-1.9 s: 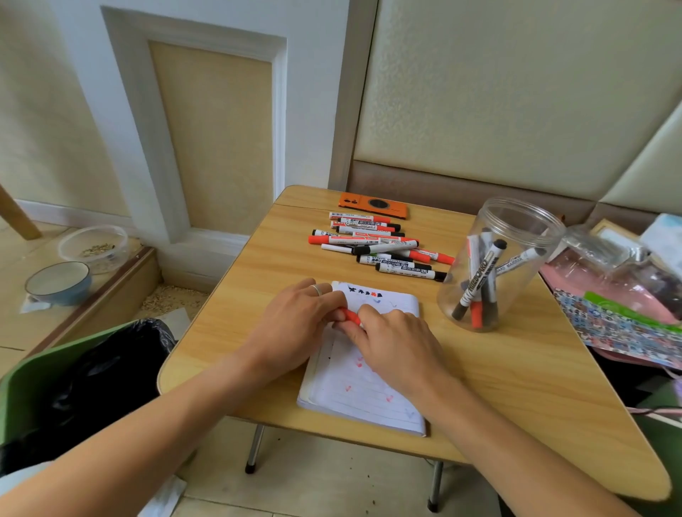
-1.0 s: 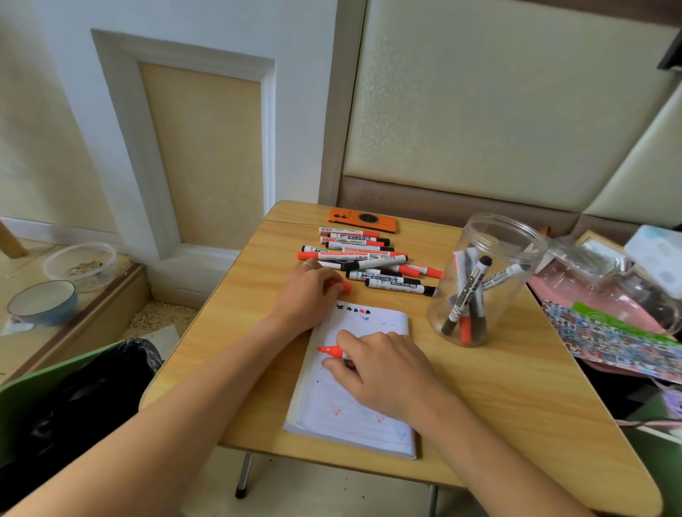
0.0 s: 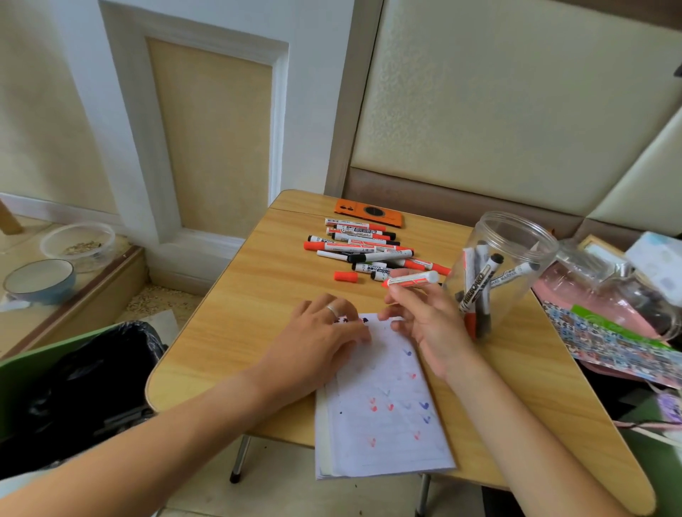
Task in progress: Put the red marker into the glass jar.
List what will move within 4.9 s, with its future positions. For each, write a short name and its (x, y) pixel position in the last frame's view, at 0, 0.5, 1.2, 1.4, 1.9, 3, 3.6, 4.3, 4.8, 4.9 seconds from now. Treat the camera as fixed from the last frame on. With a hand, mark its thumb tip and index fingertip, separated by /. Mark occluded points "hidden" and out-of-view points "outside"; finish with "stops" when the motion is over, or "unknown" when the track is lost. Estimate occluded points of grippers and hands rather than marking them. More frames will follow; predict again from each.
red marker with white barrel: (411, 279) (420, 298) (416, 301) (416, 302) (414, 301) (414, 301) (416, 302) (408, 308) (397, 310) (397, 308)
left hand: (355, 342)/(367, 335) (361, 374)/(398, 363) (380, 403)/(409, 363) (380, 403)/(407, 363) (381, 402)/(406, 362) (381, 402)/(406, 363) (380, 403)/(406, 365) (347, 328)/(347, 323) (345, 278)/(348, 268) (340, 282)/(346, 275)
right hand: (390, 288)/(388, 284) (390, 294)/(391, 300) (387, 304)/(396, 310) (387, 305)/(396, 310) (384, 304)/(391, 310) (385, 303)/(392, 309) (389, 304)/(395, 309) (380, 304)/(385, 310) (371, 303)/(372, 298) (375, 296)/(373, 292)

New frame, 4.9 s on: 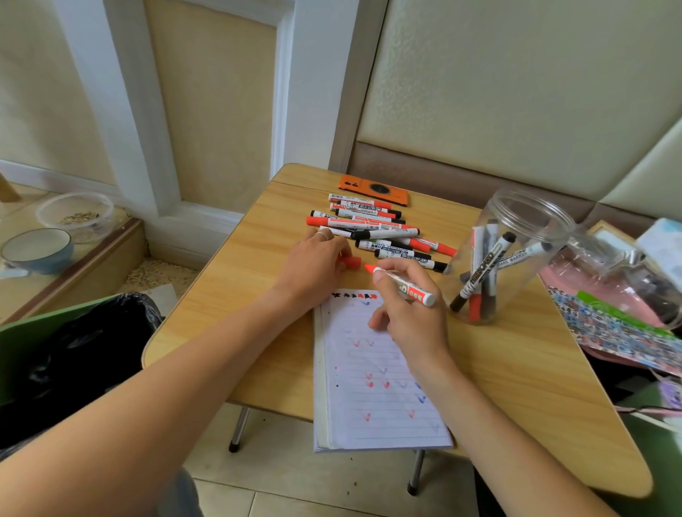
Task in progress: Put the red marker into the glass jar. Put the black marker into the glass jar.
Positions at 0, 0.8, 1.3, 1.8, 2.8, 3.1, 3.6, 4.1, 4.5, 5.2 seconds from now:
red marker with white barrel: (402, 286) (398, 287) (380, 281) (371, 296) (376, 293) (439, 249) (588, 197) (496, 278) stops
red marker cap: (351, 262) (347, 275) (340, 279) (344, 287) (346, 279) (391, 262) (501, 219) (447, 289) stops
black marker with white barrel: (411, 259) (411, 259) (411, 259) (411, 259) (411, 259) (411, 259) (411, 259) (411, 259) (411, 259) (382, 244)
left hand: (343, 259)/(349, 252) (346, 279)/(355, 271) (357, 283)/(359, 279) (379, 300)/(384, 280) (375, 305)/(359, 261) (372, 314)/(349, 252) (366, 308)/(354, 282) (364, 308)/(353, 286) (364, 311)/(352, 287) (364, 315)/(353, 281)
right hand: (379, 273)/(377, 269) (390, 273)/(376, 278) (406, 258)/(400, 263) (390, 273)/(380, 283) (397, 281)/(386, 282) (450, 221)/(465, 218) (588, 157)/(602, 144) (501, 205)/(508, 213) (403, 241)/(394, 242) (390, 251)/(391, 243)

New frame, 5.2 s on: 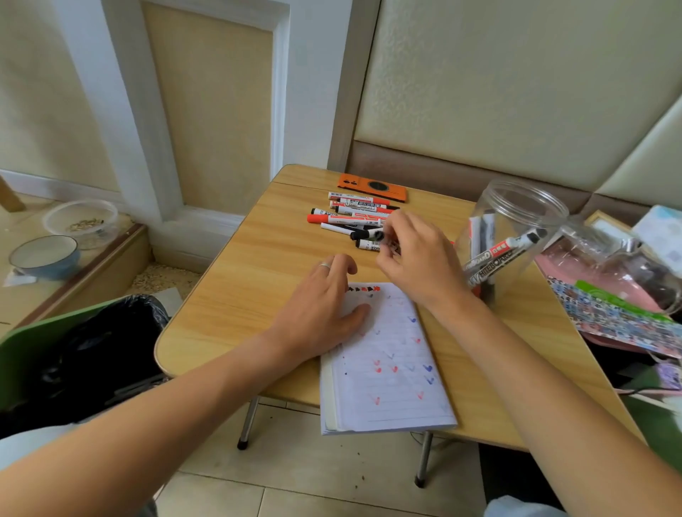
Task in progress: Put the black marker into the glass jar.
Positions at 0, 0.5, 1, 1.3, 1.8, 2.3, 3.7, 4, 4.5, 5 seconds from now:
black marker with white barrel: (382, 236) (395, 291) (375, 288) (371, 293) (366, 289) (361, 287) (423, 264) (419, 264) (422, 265) (416, 267)
black marker cap: hidden (356, 289) (355, 283) (351, 282) (344, 283) (338, 254) (344, 263) stops
left hand: (366, 306)/(354, 273) (359, 290)/(354, 286) (362, 287)/(367, 282) (353, 278)/(355, 285) (346, 274)/(349, 278) (344, 257)/(348, 250) (390, 344)/(404, 324) (388, 350)/(404, 323) (388, 358)/(408, 318) (384, 367)/(402, 323)
right hand: (389, 243)/(390, 236) (426, 278)/(413, 275) (370, 289)/(376, 295) (356, 290)/(360, 286) (355, 286)/(367, 296) (368, 291)/(368, 296) (397, 267)/(398, 270) (392, 270)/(398, 274) (397, 274)/(401, 276) (391, 277)/(395, 279)

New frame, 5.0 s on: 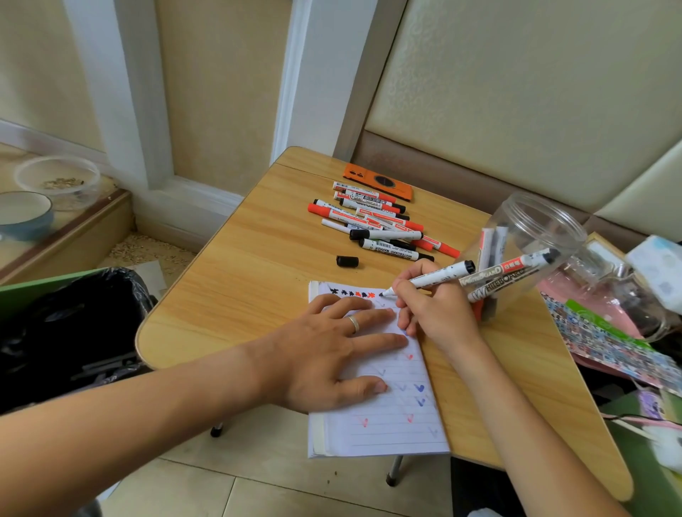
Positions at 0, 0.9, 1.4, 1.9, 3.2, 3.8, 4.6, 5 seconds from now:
black marker with white barrel: (432, 278) (427, 279) (427, 279) (425, 278) (417, 282) (418, 284) (389, 273) (384, 276)
left hand: (385, 379)/(405, 332) (386, 378)/(405, 330) (386, 379)/(405, 332) (384, 379)/(405, 331) (341, 277)/(347, 258) (347, 267)/(359, 255) (357, 273)/(359, 269) (389, 295)/(382, 264)
right hand: (396, 281)/(399, 284) (394, 281)/(397, 284) (396, 280)/(400, 284) (393, 280)/(397, 283) (384, 275)/(387, 281) (382, 271)/(385, 274) (419, 260)/(419, 267) (403, 268)/(393, 276)

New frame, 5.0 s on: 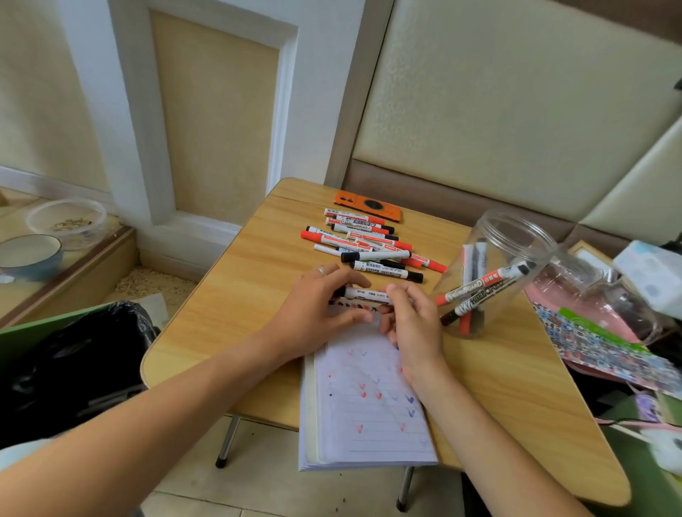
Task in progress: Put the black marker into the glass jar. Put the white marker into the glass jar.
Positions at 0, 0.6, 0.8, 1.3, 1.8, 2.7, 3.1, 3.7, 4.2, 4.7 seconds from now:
black marker with white barrel: (370, 295) (369, 294) (371, 294) (450, 230) (507, 232) (481, 263) (469, 276) stops
black marker cap: (339, 291) (333, 290) (335, 289) (398, 246) (469, 263) hidden hidden hidden hidden hidden
black marker with printed white barrel: (386, 270) (386, 270) (386, 270) (386, 270) (386, 270) (386, 270) (374, 268) (386, 268) (374, 306) (364, 293)
black marker cap: (416, 277) (416, 277) (416, 277) (416, 277) (416, 277) (416, 277) (393, 283) (355, 292) (346, 292) hidden
left hand: (376, 313)/(369, 284) (363, 295)/(363, 290) (367, 307)/(350, 280) (350, 331)/(367, 320) (356, 349)/(367, 338) (360, 331)/(368, 317) (357, 324)/(367, 314) (362, 296)/(356, 286) (356, 299)/(353, 293) (355, 288)/(351, 298)
right hand: (390, 286)/(381, 295) (385, 283)/(379, 299) (388, 285)/(382, 296) (466, 223)/(488, 202) (522, 207)/(514, 206) (462, 197)/(464, 205) (401, 269)/(390, 264) (374, 280)/(382, 264) (374, 304)/(371, 301) (359, 294)/(358, 286)

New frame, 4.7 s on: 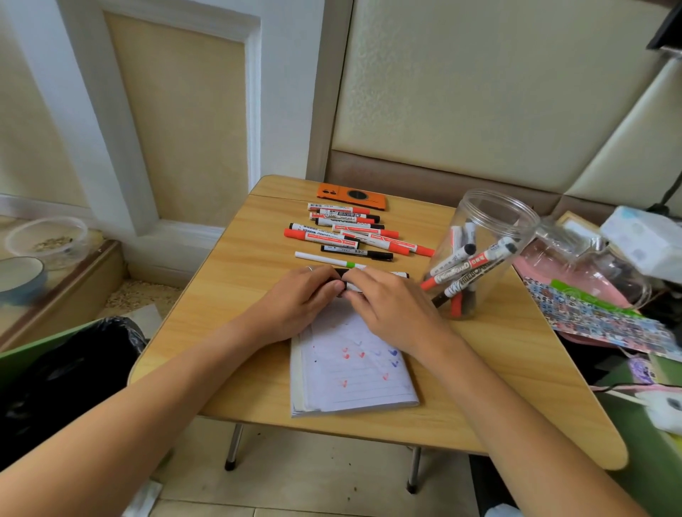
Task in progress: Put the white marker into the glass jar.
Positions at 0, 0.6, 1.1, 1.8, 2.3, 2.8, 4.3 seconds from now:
black marker with printed white barrel: (352, 286) (341, 287) (343, 289) (384, 288) (403, 259) stops
left hand: (341, 282)/(338, 292) (336, 279)/(329, 294) (311, 259)/(312, 251) (327, 306)/(357, 299) (359, 333)/(373, 306) stops
right hand: (345, 288)/(345, 279) (337, 292)/(351, 293) (342, 288)/(351, 291) (378, 262)/(375, 252) (373, 252)/(366, 260) (370, 261)/(373, 269) (370, 263)/(372, 271)

